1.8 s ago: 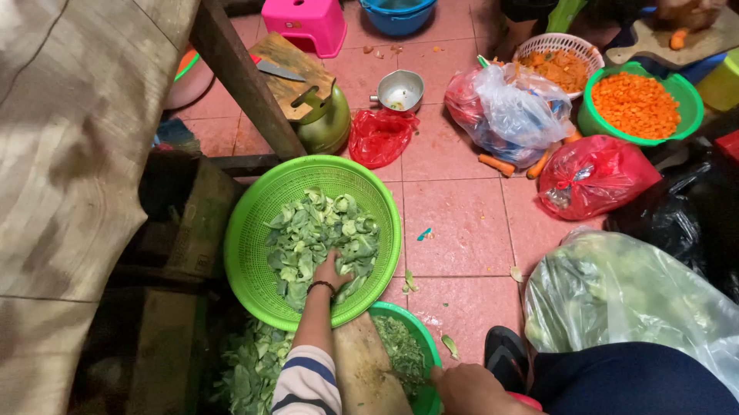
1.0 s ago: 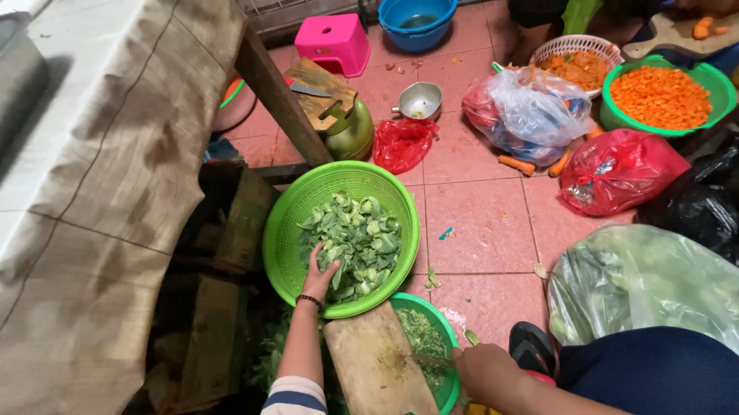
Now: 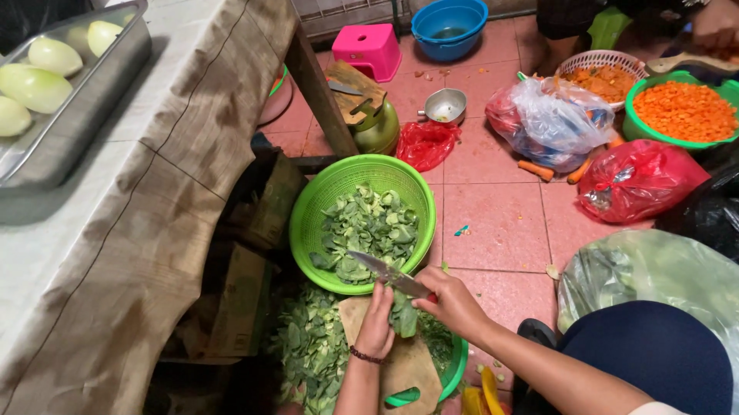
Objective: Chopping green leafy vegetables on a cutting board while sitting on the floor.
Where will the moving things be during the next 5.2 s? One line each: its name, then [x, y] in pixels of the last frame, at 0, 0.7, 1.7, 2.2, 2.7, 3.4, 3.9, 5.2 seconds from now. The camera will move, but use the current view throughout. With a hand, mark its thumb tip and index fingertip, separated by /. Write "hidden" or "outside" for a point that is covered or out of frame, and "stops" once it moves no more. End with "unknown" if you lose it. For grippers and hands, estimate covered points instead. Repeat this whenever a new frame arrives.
red-handled kitchen knife: [398, 280] [402, 288] [425, 289] [445, 267] [447, 264] [441, 277] [435, 333] [441, 341]
wooden cutting board: [395, 357] [395, 357] [395, 357] [395, 357] [395, 357] [387, 353] [402, 344] [402, 344]
bunch of green leaves: [403, 312] [398, 333] [413, 316] [452, 345] hidden hidden [411, 341] [414, 331]
left hand: [401, 296]/[398, 273] [381, 316]/[394, 305] [416, 314]/[415, 305] [462, 344]/[448, 340] [461, 358]/[453, 354] [390, 357]/[390, 350] [412, 351]/[406, 325] [417, 338]/[419, 322]
right hand: [415, 305]/[416, 288] [408, 325]/[404, 301] [418, 316]/[421, 312] [443, 290]/[444, 277] [448, 288]/[447, 279] [455, 294]/[460, 292] [465, 354]/[462, 344] [473, 369]/[467, 360]

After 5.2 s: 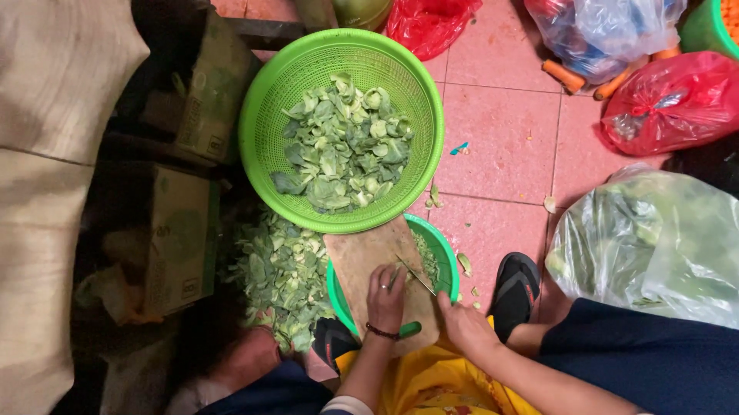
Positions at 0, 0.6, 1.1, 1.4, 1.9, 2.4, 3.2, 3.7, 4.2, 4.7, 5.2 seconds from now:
red-handled kitchen knife: [421, 281] [421, 284] [410, 272] [416, 280] [411, 276] [416, 283] [412, 282] [407, 273] [412, 285] stops
left hand: [398, 283]/[402, 267] [402, 277]/[398, 269] [401, 275]/[397, 268] [399, 277]/[397, 270] [401, 276]/[397, 271] [395, 280]/[391, 269] [392, 282]/[389, 273] [399, 287]/[392, 276] [392, 284]/[390, 278] stops
right hand: [454, 313]/[448, 302] [456, 313]/[451, 303] [436, 297]/[430, 283] [445, 306]/[441, 295] [438, 304]/[432, 289] [443, 313]/[442, 299] [443, 310]/[437, 295] [437, 297]/[428, 278] [442, 309]/[436, 295] [437, 306]/[429, 287] [439, 306]/[434, 296]

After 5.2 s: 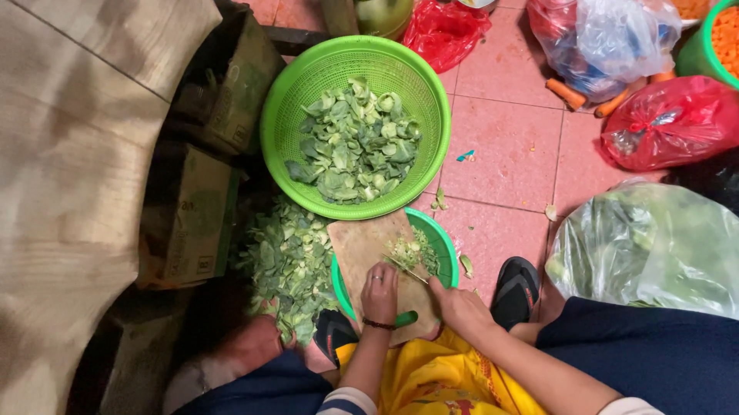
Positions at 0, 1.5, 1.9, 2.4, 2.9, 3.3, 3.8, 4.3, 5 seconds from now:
red-handled kitchen knife: [416, 277] [400, 278] [408, 289] [406, 289] [384, 281] [409, 293] [394, 287] [398, 293] [389, 293]
left hand: [394, 273]/[392, 268] [387, 283]/[384, 276] [382, 284]/[380, 277] [376, 282]/[372, 278] [378, 286]/[369, 279] [378, 287]/[372, 279] [376, 289]/[372, 281] [375, 287]/[372, 282] [370, 288]/[368, 287]
right hand: [443, 299]/[439, 290] [430, 301]/[425, 289] [440, 314]/[433, 300] [437, 313]/[428, 297] [414, 302]/[410, 293] [439, 320]/[434, 307] [416, 318]/[414, 293] [424, 317]/[419, 304] [418, 318]/[410, 302]

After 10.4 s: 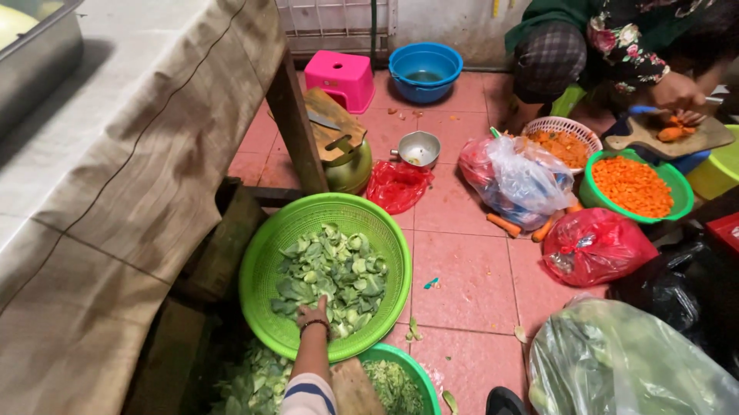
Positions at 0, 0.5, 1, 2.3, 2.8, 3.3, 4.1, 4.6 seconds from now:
red-handled kitchen knife: hidden hidden outside outside [373, 393] [354, 405] [381, 394] [361, 405]
bunch of green leaves: [316, 305] [325, 291] [324, 339] outside outside outside outside outside
left hand: [336, 333]/[325, 298] [324, 278]/[321, 275] [319, 339]/[317, 337] outside outside outside outside outside

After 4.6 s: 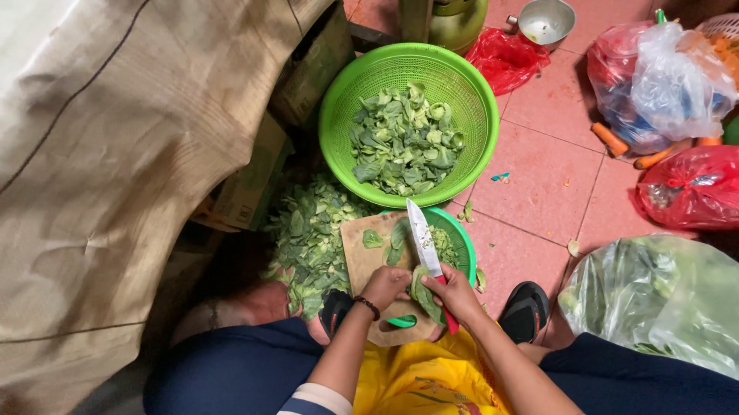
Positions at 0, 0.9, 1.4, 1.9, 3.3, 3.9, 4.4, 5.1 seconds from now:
red-handled kitchen knife: [428, 254] [431, 259] [446, 257] stops
small round green leaf: [372, 239] [372, 239] [372, 239] [372, 239] [372, 239] [394, 253] [423, 261] hidden
long oval green leaf: [398, 234] [398, 234] [398, 234] [398, 234] [418, 276] hidden hidden hidden
left hand: [410, 278]/[415, 282] [403, 277]/[409, 265] [406, 267]/[409, 257] [390, 243]/[395, 237] [409, 268]/[412, 264] [402, 255]/[402, 251] [422, 262]/[421, 255] [381, 178]/[380, 170]

